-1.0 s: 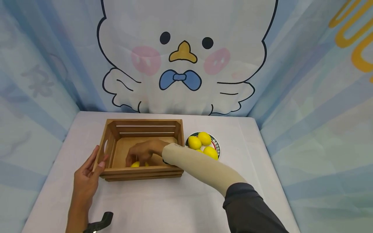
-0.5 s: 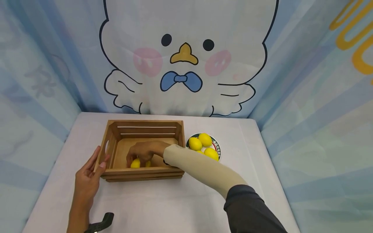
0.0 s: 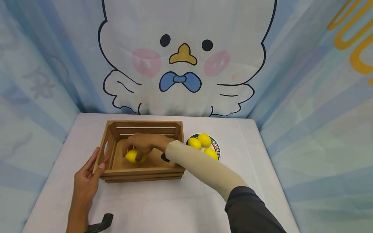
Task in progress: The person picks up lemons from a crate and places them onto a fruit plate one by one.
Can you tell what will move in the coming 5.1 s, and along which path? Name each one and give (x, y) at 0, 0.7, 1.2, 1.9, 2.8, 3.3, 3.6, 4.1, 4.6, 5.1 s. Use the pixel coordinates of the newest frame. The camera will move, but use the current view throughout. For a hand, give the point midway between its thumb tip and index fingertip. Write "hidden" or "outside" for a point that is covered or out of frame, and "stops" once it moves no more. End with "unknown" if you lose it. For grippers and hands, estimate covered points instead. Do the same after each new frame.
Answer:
yellow lemon: (135, 156) (130, 148) (136, 145) (156, 139) (189, 134) (195, 134) (197, 133) (199, 135) (202, 138) (204, 139)
right hand: (132, 159) (127, 151) (132, 149) (152, 142) (187, 133) (193, 132) (196, 132) (198, 132) (201, 136) (202, 136)

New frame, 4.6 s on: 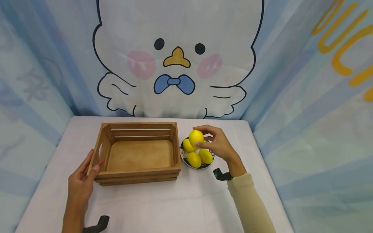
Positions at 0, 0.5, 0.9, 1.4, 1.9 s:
yellow lemon: (196, 138) (198, 139) (199, 141) (201, 143) (201, 145)

